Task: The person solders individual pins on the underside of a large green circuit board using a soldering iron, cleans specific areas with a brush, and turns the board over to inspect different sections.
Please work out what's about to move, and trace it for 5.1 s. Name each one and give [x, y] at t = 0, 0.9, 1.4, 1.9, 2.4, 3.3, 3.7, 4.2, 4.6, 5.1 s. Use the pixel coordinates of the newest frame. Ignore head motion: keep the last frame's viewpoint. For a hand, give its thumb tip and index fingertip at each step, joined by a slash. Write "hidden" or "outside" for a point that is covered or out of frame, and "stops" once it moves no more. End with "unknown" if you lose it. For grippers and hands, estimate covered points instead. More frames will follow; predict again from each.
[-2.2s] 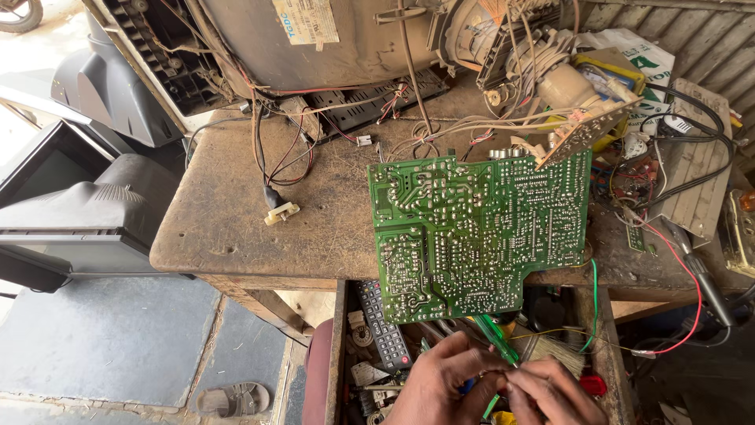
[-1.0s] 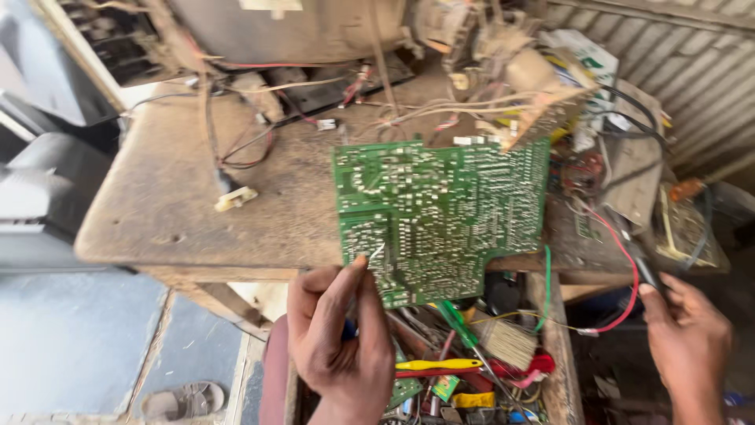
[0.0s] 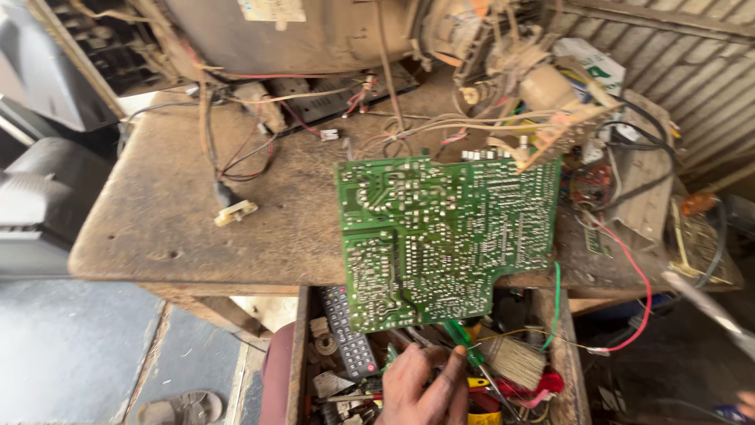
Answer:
soldering iron with black handle: [734, 328] [584, 321] [522, 299] [517, 300] [507, 290] [521, 291] [513, 292] [525, 295] stops
left hand: [458, 369]/[463, 349] [396, 312]/[387, 284] [393, 311]/[380, 279] stops
right hand: [701, 349]/[703, 342] [643, 328]/[645, 319] [616, 315]/[617, 304] [602, 318]/[613, 309] [600, 295]/[614, 294] [608, 298]/[620, 293] [602, 299]/[614, 287] [616, 309]/[623, 298] [613, 309]/[615, 304] [605, 310]/[618, 294]

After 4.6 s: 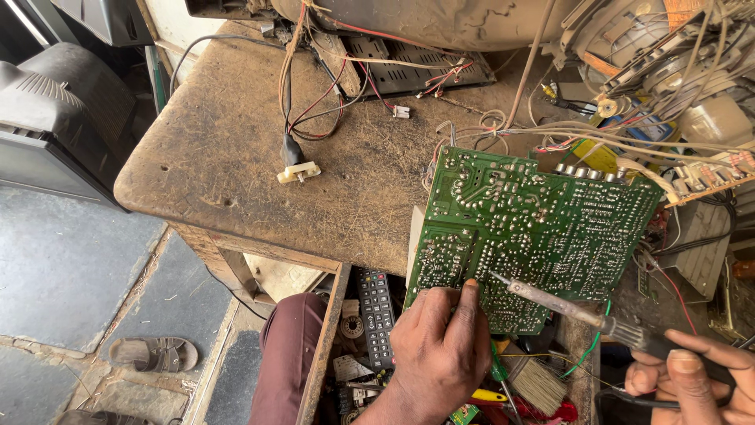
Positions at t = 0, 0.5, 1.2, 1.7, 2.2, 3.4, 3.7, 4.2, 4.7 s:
right hand: [679, 354]/[675, 348] [667, 352]/[678, 338] [665, 343]/[675, 335] [664, 343]/[675, 340] [675, 360]/[680, 348] [666, 339]/[672, 328] [663, 340]/[674, 332] [662, 341]/[672, 328] [663, 347]/[675, 333]

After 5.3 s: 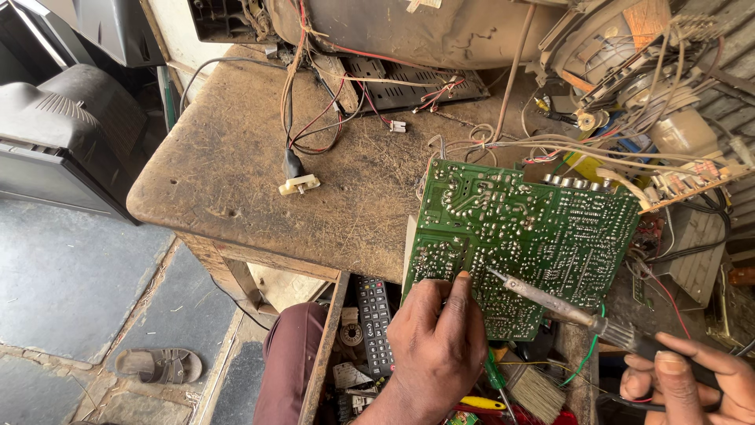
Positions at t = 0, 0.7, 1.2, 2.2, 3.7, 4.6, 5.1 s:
right hand: [668, 365]/[662, 347] [658, 350]/[667, 341] [656, 336]/[660, 320] [654, 336]/[661, 321] [665, 360]/[655, 347] [663, 341]/[670, 333] [664, 339]/[669, 332]

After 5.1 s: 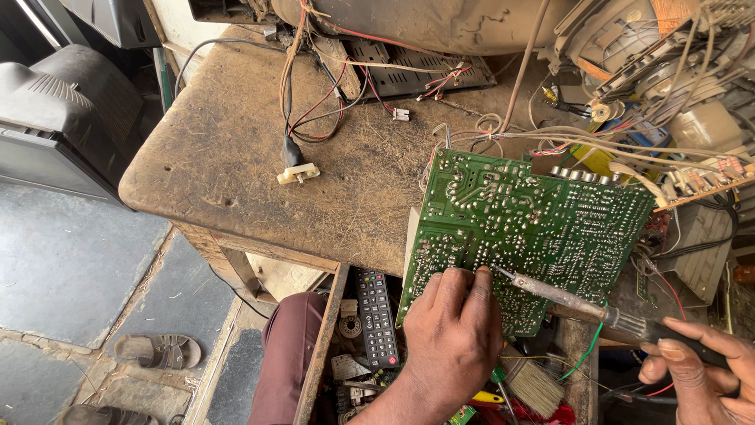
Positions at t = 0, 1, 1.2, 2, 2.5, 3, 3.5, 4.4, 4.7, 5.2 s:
soldering iron with black handle: [612, 318] [612, 319] [610, 319] [604, 327] [610, 322] [610, 316] [610, 316] [606, 323] [634, 335] [604, 334]
thin silver solder wire: [490, 266] [490, 266] [489, 267] [488, 273] [488, 272] [487, 272] [488, 272] [459, 275] [464, 281] [479, 289]
left hand: [487, 302]/[487, 266] [488, 300]/[488, 267] [486, 302]/[487, 267] [484, 309]/[486, 274] [484, 307]/[485, 273] [484, 309]/[484, 272] [485, 307]/[485, 272] [451, 295]/[454, 272] [454, 302]/[458, 279] [472, 318]/[474, 288]
right hand: [672, 335]/[678, 328] [669, 339]/[674, 331] [669, 342]/[675, 333] [670, 352]/[667, 339] [669, 343]/[680, 327] [672, 335]/[678, 318] [670, 336]/[676, 327] [676, 347]/[676, 342] [706, 372]/[696, 355] [663, 363]/[663, 348]

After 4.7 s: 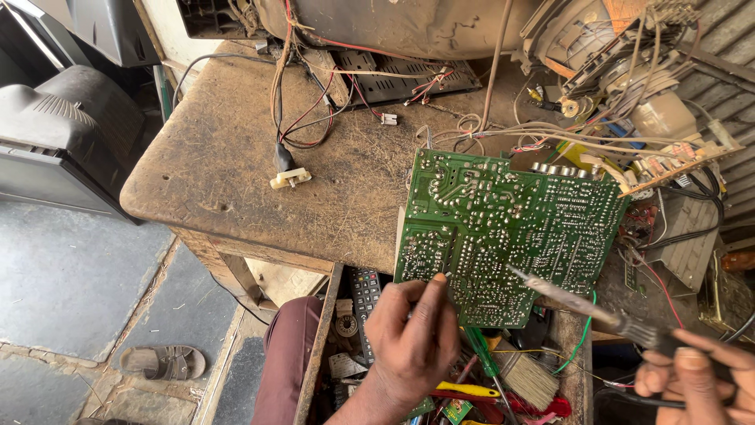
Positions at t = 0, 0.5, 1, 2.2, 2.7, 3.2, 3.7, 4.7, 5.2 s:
soldering iron with black handle: [623, 325] [593, 325] [591, 325] [592, 329] [596, 329] [595, 314] [599, 290] [600, 295] [599, 298]
thin silver solder wire: [447, 274] [463, 281] [462, 278] [464, 278] [465, 279] [464, 275] [467, 275] [469, 274] [464, 280]
left hand: [440, 294]/[440, 272] [458, 309]/[457, 280] [458, 305]/[459, 278] [461, 307]/[462, 279] [462, 308]/[462, 278] [463, 307]/[461, 276] [464, 311]/[463, 277] [467, 312]/[466, 275] [459, 309]/[459, 278]
right hand: [691, 357]/[682, 342] [649, 350]/[650, 336] [652, 354]/[649, 344] [652, 357]/[646, 342] [656, 356]/[651, 344] [654, 329]/[658, 320] [658, 296]/[660, 286] [660, 306]/[666, 294] [666, 307]/[670, 301]

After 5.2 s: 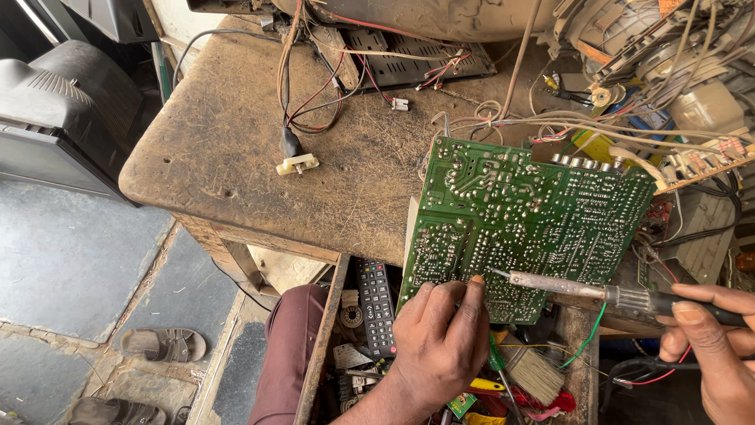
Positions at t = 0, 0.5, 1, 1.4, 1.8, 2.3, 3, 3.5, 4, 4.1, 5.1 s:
soldering iron with black handle: [613, 295] [683, 306] [606, 319] [595, 314] [598, 306] [604, 275] [605, 272] [606, 275] [605, 277] [605, 277] [679, 294]
left hand: [476, 304]/[479, 273] [469, 301]/[472, 273] [467, 304]/[470, 276] [469, 307]/[471, 275] [468, 305]/[470, 270] [461, 292]/[446, 256] [461, 293]/[446, 255] [462, 294]/[448, 255] [461, 294]/[447, 255] [462, 294]/[447, 257] [501, 346]/[504, 321]
right hand: [685, 306]/[688, 300] [754, 354]/[735, 334] [675, 344]/[675, 333] [663, 338]/[658, 328] [660, 325]/[663, 318] [672, 281]/[671, 270] [671, 276]/[675, 266] [672, 280]/[674, 269] [673, 283]/[671, 267] [673, 284]/[670, 269] [691, 305]/[691, 291]

